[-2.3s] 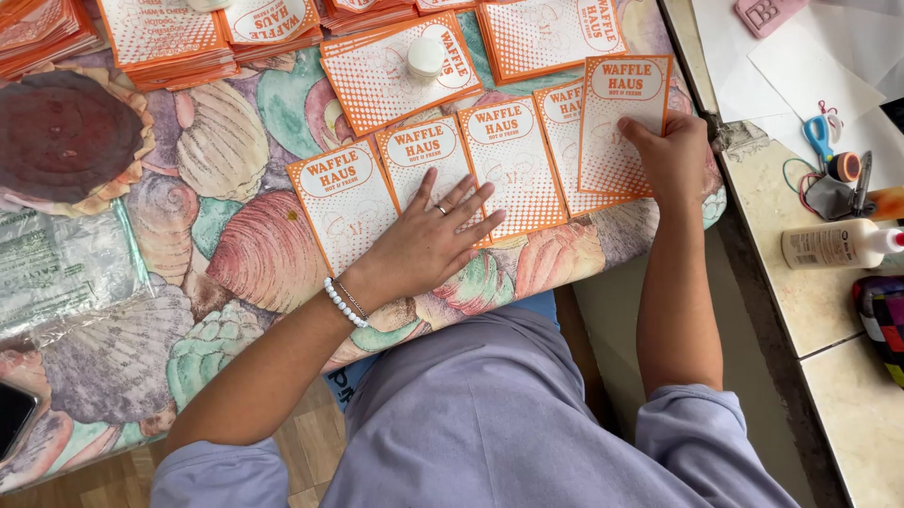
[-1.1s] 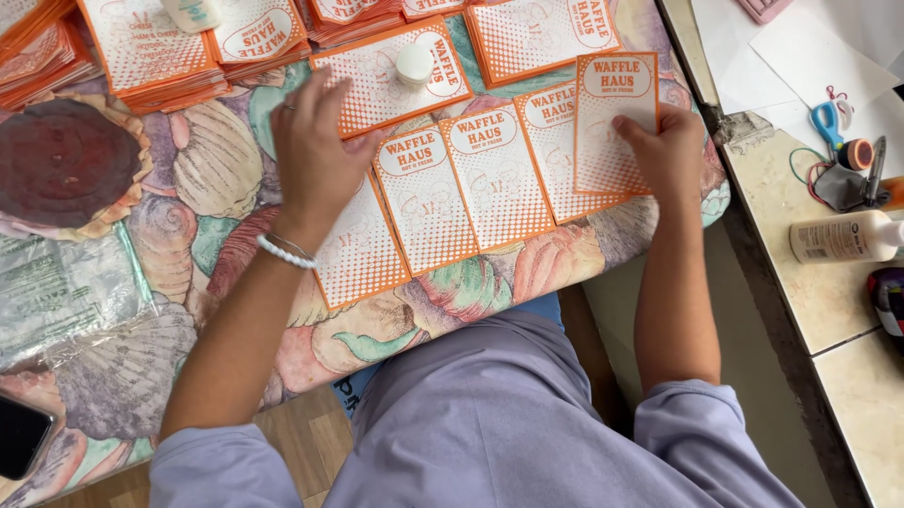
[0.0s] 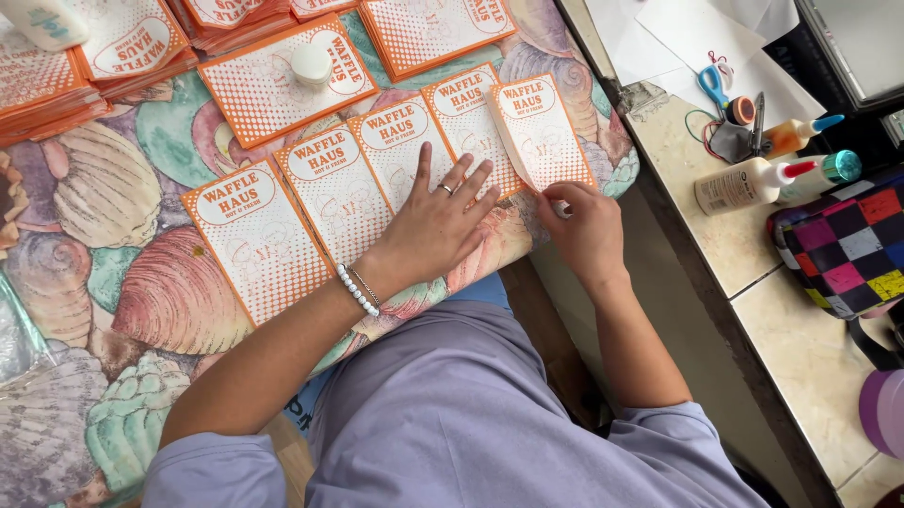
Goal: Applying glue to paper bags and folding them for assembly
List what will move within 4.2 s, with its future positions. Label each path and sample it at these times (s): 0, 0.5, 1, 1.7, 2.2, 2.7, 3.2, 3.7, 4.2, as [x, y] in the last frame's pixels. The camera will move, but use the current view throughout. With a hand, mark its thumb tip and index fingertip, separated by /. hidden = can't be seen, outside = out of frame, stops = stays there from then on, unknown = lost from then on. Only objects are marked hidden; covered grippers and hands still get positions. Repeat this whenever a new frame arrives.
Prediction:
white glue bottle with red tip: [737, 186] [737, 186] [737, 186] [729, 196] [738, 206] [694, 201] [579, 221] [577, 227] [581, 228]
left hand: [490, 233]/[499, 192] [507, 240]/[518, 204] [505, 241]/[515, 215] [499, 241]/[513, 211] [499, 243]/[509, 213] [506, 245]/[515, 217] [507, 248]/[511, 224] stops
right hand: [537, 196]/[544, 197] [605, 168]/[603, 171] [653, 179]/[665, 172] [689, 202]/[750, 195] [711, 217]/[761, 216] [713, 187]/[688, 195] [554, 215]/[589, 204] [554, 218]/[590, 212] [556, 218]/[589, 213]

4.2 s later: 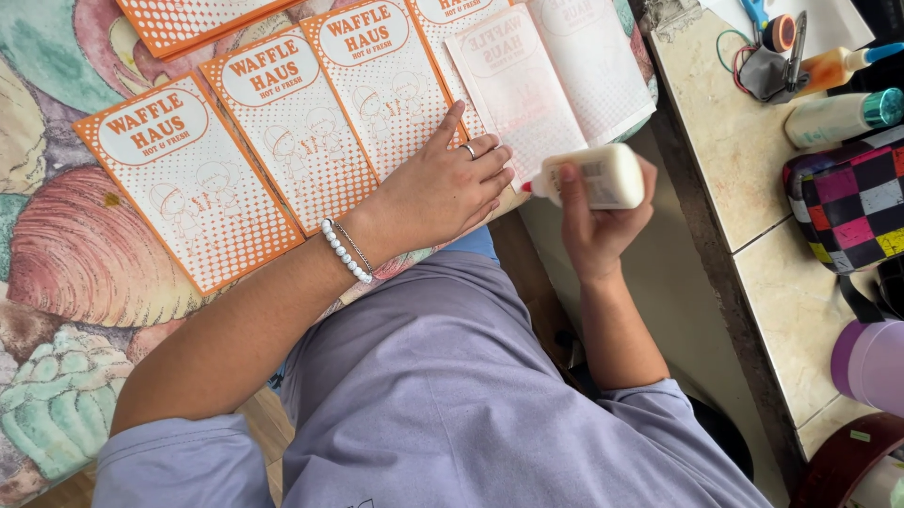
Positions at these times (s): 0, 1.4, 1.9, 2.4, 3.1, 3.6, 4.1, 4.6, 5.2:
orange and white Waffle Haus paper bag: [551, 78] [553, 82] [553, 83] [556, 79] [554, 66] [501, 89] [485, 79] stops
white glue bottle with red tip: [593, 178] [636, 159] [679, 142] [727, 145] [755, 207] [706, 168] [552, 184] [538, 194] [550, 187]
left hand: [502, 202]/[509, 175] [503, 201]/[513, 173] [504, 198]/[510, 172] [507, 196]/[517, 167] [511, 122]/[553, 107] [494, 147]/[508, 119] [473, 184]/[484, 151] [463, 194]/[478, 150] [461, 195]/[476, 150]
right hand: [563, 165]/[603, 160] [619, 146]/[659, 154] [670, 126]/[702, 136] [729, 133]/[727, 139] [778, 193]/[747, 192] [711, 155]/[706, 161] [529, 176]/[566, 162] [511, 186]/[552, 173] [528, 175]/[566, 166]

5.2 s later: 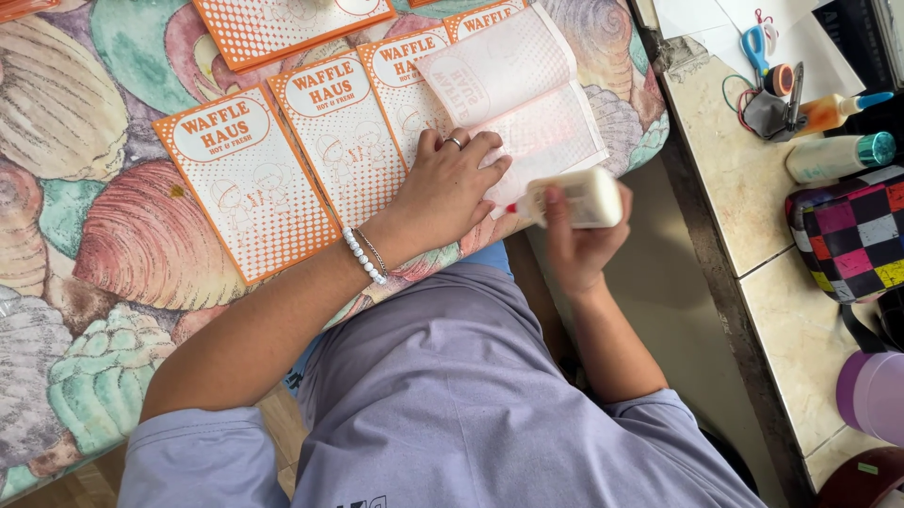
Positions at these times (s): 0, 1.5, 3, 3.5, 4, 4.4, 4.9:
orange and white Waffle Haus paper bag: [511, 103] [510, 110] [517, 103] [536, 92] [526, 94] [528, 97] [537, 105]
white glue bottle with red tip: [572, 200] [631, 176] [739, 149] [764, 198] [779, 205] [770, 178] [776, 178]
left hand: [488, 205]/[504, 165] [486, 204]/[504, 165] [489, 204]/[510, 159] [508, 110]/[499, 56] [486, 112]/[483, 24] [485, 111]/outside [482, 97]/[520, 12]
right hand: [553, 189]/[588, 181] [614, 163]/[644, 158] [746, 138]/[738, 139] [778, 196]/[768, 182] [774, 206]/[814, 184] [753, 180]/[793, 187] [736, 180]/[817, 168]

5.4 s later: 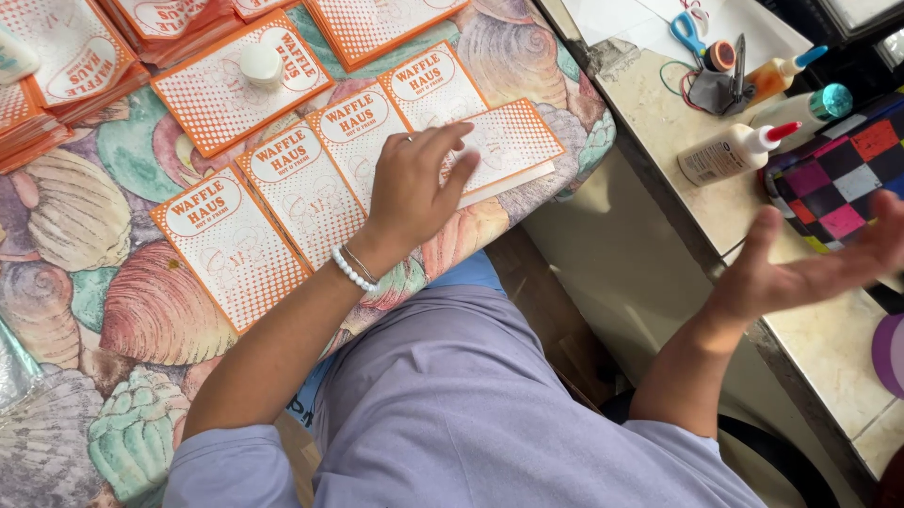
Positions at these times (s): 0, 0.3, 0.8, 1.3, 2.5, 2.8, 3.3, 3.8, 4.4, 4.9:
orange and white Waffle Haus paper bag: [487, 152] [488, 155] [514, 163] [453, 252] [416, 264] [421, 245] [435, 245] [468, 238] [477, 242] [478, 235]
left hand: [476, 154]/[475, 130] [491, 156]/[484, 114] [500, 181]/[488, 175] [416, 232]/[407, 220] [395, 239]/[398, 244] [367, 234]/[369, 238] [386, 231]/[376, 212] [380, 229]/[377, 219] [377, 233]/[383, 233] [396, 228]/[396, 223]
right hand: [780, 205]/[898, 214] [789, 252]/[898, 261] [561, 167]/[631, 99] [480, 220]/[570, 131] [407, 229]/[411, 228] [468, 200]/[466, 180] [496, 230]/[506, 139] [540, 194]/[600, 121] [547, 192]/[591, 133] [542, 185]/[572, 145]

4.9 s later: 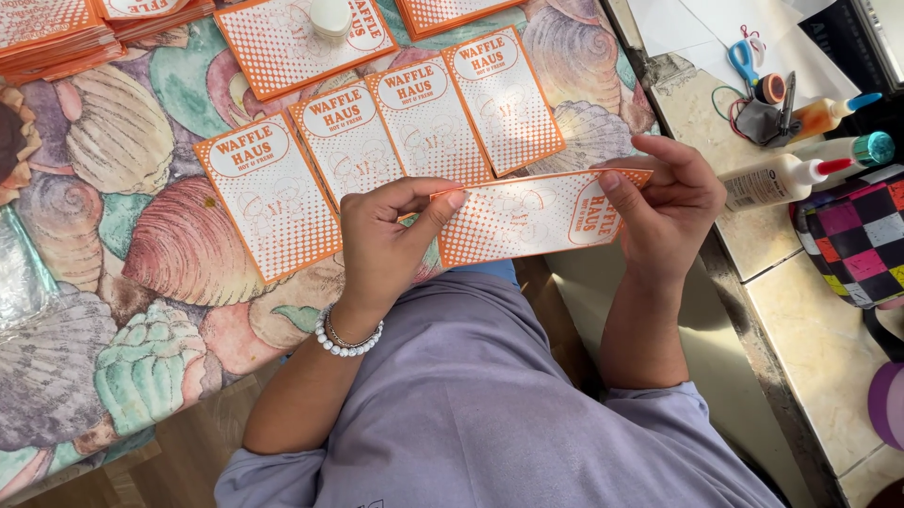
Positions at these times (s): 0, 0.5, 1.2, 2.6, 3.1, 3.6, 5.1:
orange and white Waffle Haus paper bag: [534, 216] [485, 218] [491, 208] [513, 234] [649, 135] [584, 94] [559, 59]
orange and white Waffle Haus paper bag: [504, 100] [504, 100] [504, 100] [504, 100] [501, 91] [499, 89] [555, 105]
left hand: [458, 193]/[459, 188] [453, 197]/[459, 200] [419, 182]/[421, 182] [483, 277]/[478, 222] [518, 175]/[528, 143] [521, 151]/[506, 163] [538, 208]/[530, 166]
right hand: [602, 178]/[640, 141] [476, 192]/[482, 196] [560, 147]/[589, 105] [567, 255]/[566, 242] [640, 163]/[695, 105] [588, 117]/[604, 58] [628, 156]/[627, 161]

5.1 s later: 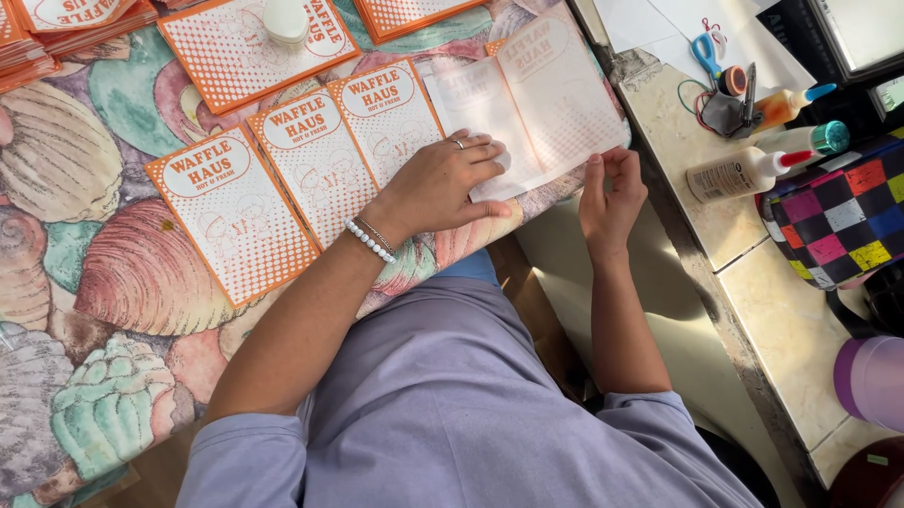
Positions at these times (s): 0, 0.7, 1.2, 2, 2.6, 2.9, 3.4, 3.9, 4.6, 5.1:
orange and white Waffle Haus paper bag: [525, 110] [518, 127] [516, 125] [520, 122] [514, 115] stops
white glue bottle with red tip: [730, 174] [730, 174] [685, 201] [616, 194] [549, 189] [546, 190] [552, 188] [556, 192] [568, 189] [596, 179]
left hand: [514, 214]/[504, 171] [485, 175]/[506, 142] [480, 197]/[499, 154] [491, 201]/[496, 141] stops
right hand: [600, 157]/[599, 161] [707, 179]/[792, 181] [661, 210]/[702, 204] [611, 190]/[632, 191] [524, 190]/[538, 179] [525, 188]/[535, 172] [533, 183]/[539, 182] [538, 187]/[552, 178] [550, 186]/[575, 196] [581, 169]/[590, 179]

